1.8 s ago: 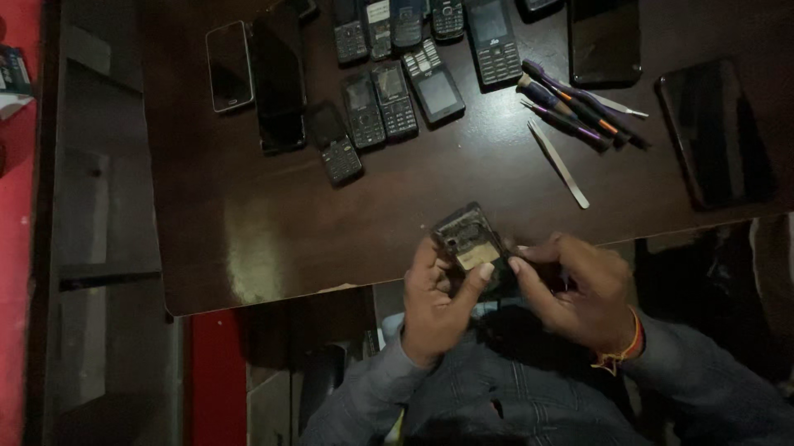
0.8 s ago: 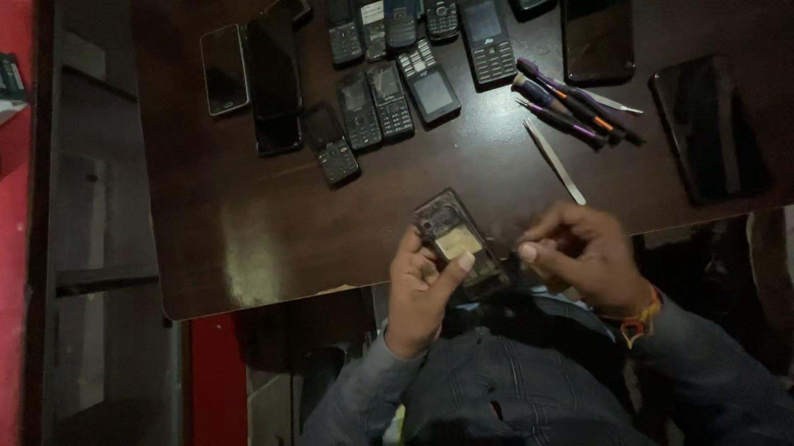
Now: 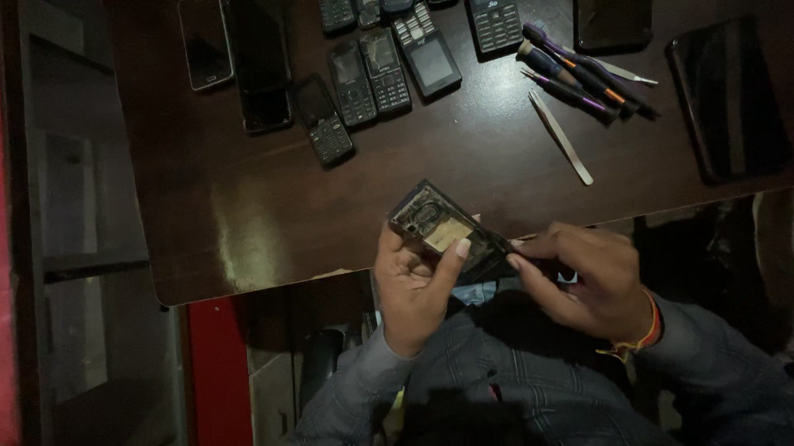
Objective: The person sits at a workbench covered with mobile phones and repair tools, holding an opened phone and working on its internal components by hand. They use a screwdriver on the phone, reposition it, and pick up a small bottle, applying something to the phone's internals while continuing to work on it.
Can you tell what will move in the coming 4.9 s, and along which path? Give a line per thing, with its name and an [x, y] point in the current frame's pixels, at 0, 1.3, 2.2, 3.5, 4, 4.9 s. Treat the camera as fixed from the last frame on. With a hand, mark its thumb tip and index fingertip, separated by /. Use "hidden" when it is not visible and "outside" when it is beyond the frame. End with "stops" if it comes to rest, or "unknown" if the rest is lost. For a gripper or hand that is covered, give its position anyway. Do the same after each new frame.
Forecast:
opened black keypad phone with yellow label: [447, 234] [457, 240] [449, 230] [433, 227] [440, 224] [427, 219]
left hand: [459, 247]/[435, 208] [469, 253]/[448, 231] [459, 244]/[442, 203] [446, 237]/[421, 206] [453, 235]/[429, 203] [440, 227]/[418, 195]
right hand: [516, 265]/[521, 253] [514, 256]/[522, 256] [521, 247]/[527, 250] [509, 255]/[502, 231] [516, 248]/[512, 235] [512, 245]/[509, 229]

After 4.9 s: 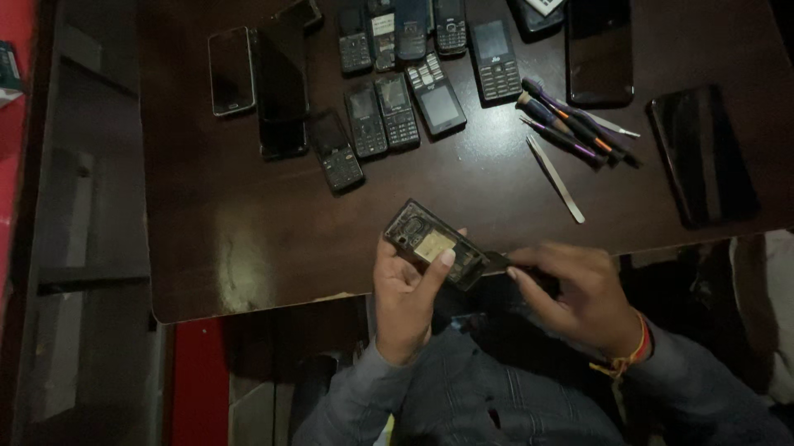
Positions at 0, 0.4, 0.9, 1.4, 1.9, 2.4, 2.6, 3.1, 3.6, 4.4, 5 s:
opened black keypad phone with yellow label: [435, 245] [438, 247] [444, 250] [440, 240] [484, 256] [484, 260] [485, 261] [495, 279] [474, 254] [456, 262] [486, 269]
thin flat metal pry tool: [498, 263] [495, 261] [503, 267] [506, 253] [530, 260] [527, 266] [530, 269] hidden hidden [491, 257] hidden
left hand: [447, 253]/[427, 223] [448, 254]/[455, 237] [452, 258]/[462, 244] [435, 250]/[439, 219] [480, 277]/[482, 232] [477, 278]/[486, 242] [476, 281]/[479, 232] [463, 264]/[508, 277] [459, 268]/[455, 249] [461, 268]/[463, 259] [487, 290]/[468, 209]
right hand: [514, 273]/[511, 258] [512, 279]/[506, 255] [519, 276]/[510, 265] [527, 243]/[519, 235] [524, 264]/[511, 244] [527, 272]/[520, 259] [527, 276]/[522, 261] [533, 281]/[543, 224] [522, 270]/[515, 231] [502, 268]/[504, 251] [525, 265]/[526, 250]

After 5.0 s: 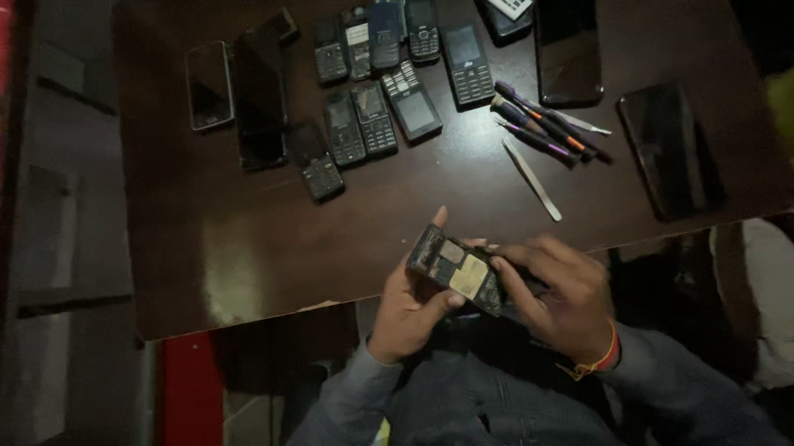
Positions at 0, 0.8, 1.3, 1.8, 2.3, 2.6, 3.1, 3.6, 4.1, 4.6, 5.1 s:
opened black keypad phone with yellow label: [462, 271] [459, 276] [461, 281] [465, 289] [470, 297] [465, 290] [445, 263] [446, 269] [450, 284] [453, 303] [454, 289]
thin flat metal pry tool: hidden hidden hidden hidden [501, 279] [492, 266] hidden hidden hidden hidden hidden
left hand: [462, 293]/[442, 213] [466, 306]/[458, 236] [476, 318]/[465, 247] [488, 325]/[476, 257] [471, 329]/[480, 264] [462, 321]/[471, 251] [452, 296]/[439, 233] [448, 300]/[436, 240] [447, 317]/[442, 251] [451, 340]/[441, 269] [453, 327]/[440, 251]
right hand: [500, 265]/[499, 251] [499, 274]/[499, 259] [503, 280]/[506, 263] [497, 278]/[505, 265] [513, 291]/[514, 293] [508, 273]/[502, 283] [482, 306]/[481, 250] [486, 309]/[486, 252] [495, 324]/[492, 265] [503, 336]/[502, 276] [498, 326]/[495, 265]

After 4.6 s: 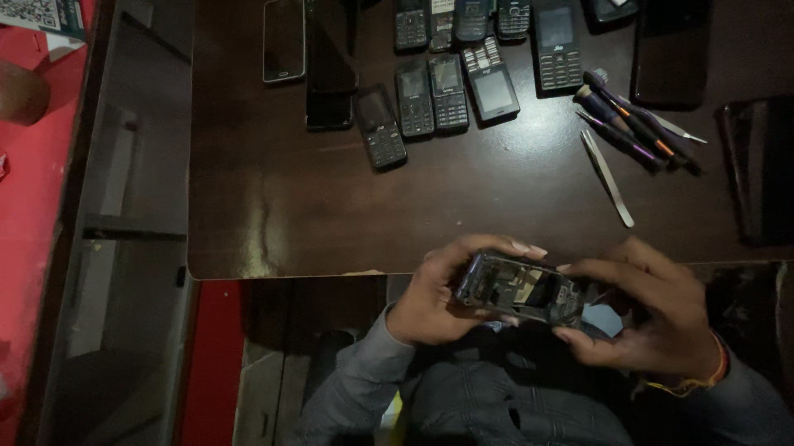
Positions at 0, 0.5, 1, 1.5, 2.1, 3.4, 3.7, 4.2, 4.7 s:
opened black keypad phone with yellow label: [519, 290] [520, 277] [520, 264] [530, 271] [515, 261] [524, 244] [521, 245] [502, 263] [503, 287]
thin flat metal pry tool: hidden hidden hidden hidden [602, 271] [644, 258] [645, 260] [631, 257] [602, 258]
left hand: [516, 326]/[519, 252] [517, 314]/[516, 235] [522, 297]/[512, 230] [525, 299]/[520, 237] [509, 276]/[506, 229] [520, 272]/[501, 223] [517, 275]/[497, 222] [469, 261]/[500, 200] [477, 245]/[542, 229]
right hand: [562, 333]/[572, 272] [558, 322]/[566, 259] [548, 307]/[551, 246] [555, 311]/[563, 256] [567, 311]/[559, 241] [587, 263]/[586, 212] [580, 270]/[581, 214] [595, 281]/[591, 221] [589, 266]/[587, 242]

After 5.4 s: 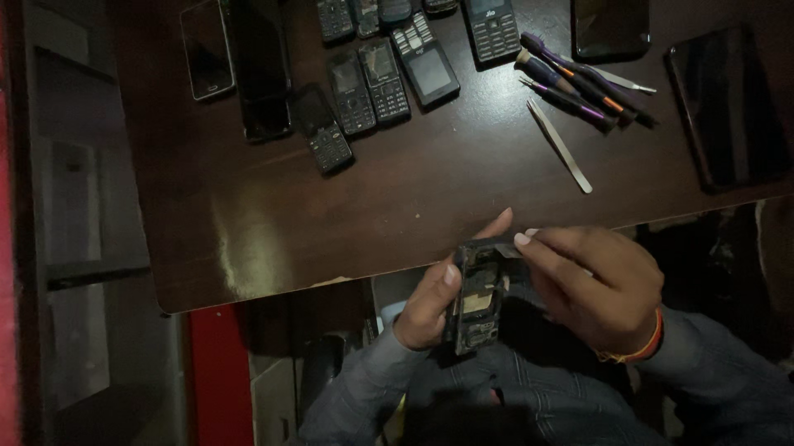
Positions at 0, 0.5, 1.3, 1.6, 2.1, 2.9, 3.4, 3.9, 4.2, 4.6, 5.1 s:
opened black keypad phone with yellow label: [478, 297] [486, 294] [485, 292] [485, 295] [481, 296] [470, 291] [461, 296] [471, 301] [479, 299] [485, 307] [480, 285]
thin flat metal pry tool: [507, 249] [508, 249] [519, 244] [527, 246] [522, 244] [522, 236] [508, 245] [506, 249] [508, 254] [509, 253] [513, 234]
left hand: [452, 262]/[501, 221] [462, 267]/[504, 218] [468, 256]/[512, 226] [471, 255]/[519, 241] [468, 250]/[512, 271] [460, 247]/[507, 247] [437, 255]/[491, 220] [450, 270]/[497, 229] [459, 283]/[498, 230] [468, 293]/[497, 229] [466, 253]/[502, 215]
right hand: [526, 253]/[526, 238] [531, 253]/[524, 237] [545, 257]/[538, 239] [543, 256]/[537, 251] [541, 253]/[529, 247] [541, 239]/[535, 236] [526, 253]/[526, 232] [531, 258]/[522, 238] [525, 263]/[523, 241] [531, 264]/[525, 242] [539, 244]/[525, 224]

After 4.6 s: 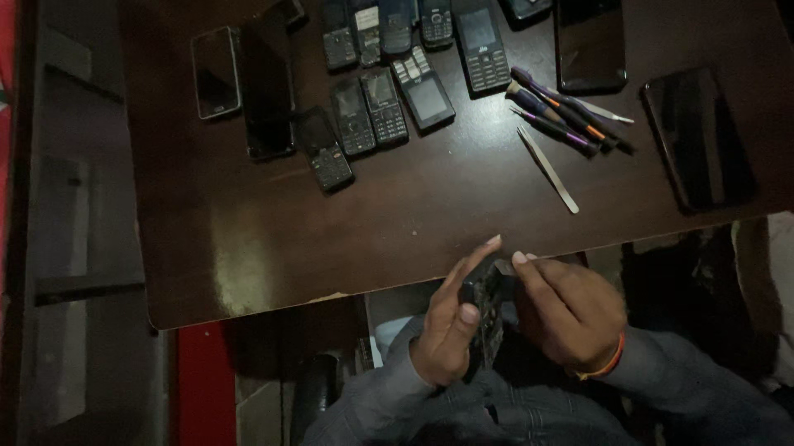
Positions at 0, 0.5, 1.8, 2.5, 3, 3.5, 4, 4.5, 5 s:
opened black keypad phone with yellow label: [484, 316] [477, 297] [468, 302] [467, 303] [479, 298] [466, 292] [402, 216] [381, 105] [390, 87]
thin flat metal pry tool: [505, 266] [508, 249] [507, 260] [503, 259] [507, 256] [504, 235] [438, 138] hidden hidden
left hand: [468, 301]/[493, 243] [465, 265]/[497, 231] [463, 266]/[499, 246] [458, 274]/[496, 239] [480, 273]/[500, 225] [451, 248]/[495, 228] [372, 166]/[434, 174] [335, 75]/[373, 32] [376, 108]/[380, 53]
right hand: [526, 277]/[520, 255] [532, 258]/[519, 239] [530, 277]/[519, 257] [521, 273]/[518, 250] [536, 271]/[521, 247] [528, 252]/[508, 238] [460, 147]/[451, 144] [394, 120]/[406, 75] [393, 115]/[392, 50]

